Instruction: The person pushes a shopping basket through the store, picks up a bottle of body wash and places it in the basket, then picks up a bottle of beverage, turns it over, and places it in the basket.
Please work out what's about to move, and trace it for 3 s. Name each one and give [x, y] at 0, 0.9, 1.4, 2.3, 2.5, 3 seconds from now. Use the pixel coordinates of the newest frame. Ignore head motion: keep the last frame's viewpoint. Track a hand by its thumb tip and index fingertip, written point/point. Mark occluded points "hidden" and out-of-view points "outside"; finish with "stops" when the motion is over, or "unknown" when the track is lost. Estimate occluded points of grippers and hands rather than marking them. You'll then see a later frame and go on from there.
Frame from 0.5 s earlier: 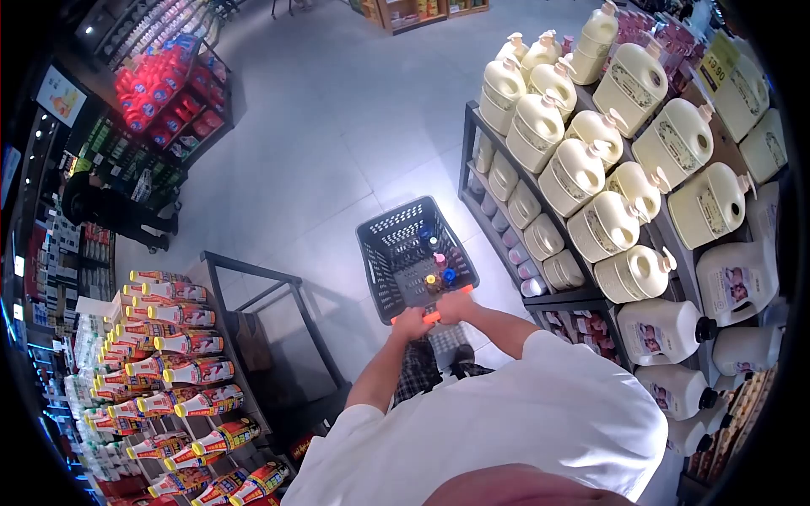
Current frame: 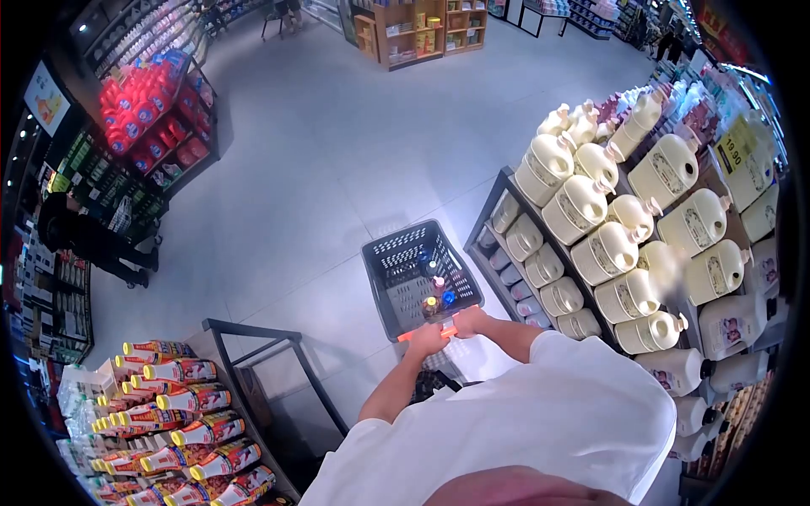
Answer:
black shopping basket with orange handle: [421, 280] [401, 181] [408, 141] [422, 92] [430, 87] [455, 74]
left hand: [447, 339]/[441, 334] [401, 232]/[394, 230] [389, 182]/[383, 177] [398, 113]/[395, 112] [405, 106]/[404, 107] [426, 86]/[425, 90]
right hand: [459, 333]/[464, 327] [409, 232]/[416, 230] [393, 179]/[400, 180] [397, 115]/[407, 119] [405, 106]/[415, 110] [428, 85]/[437, 89]

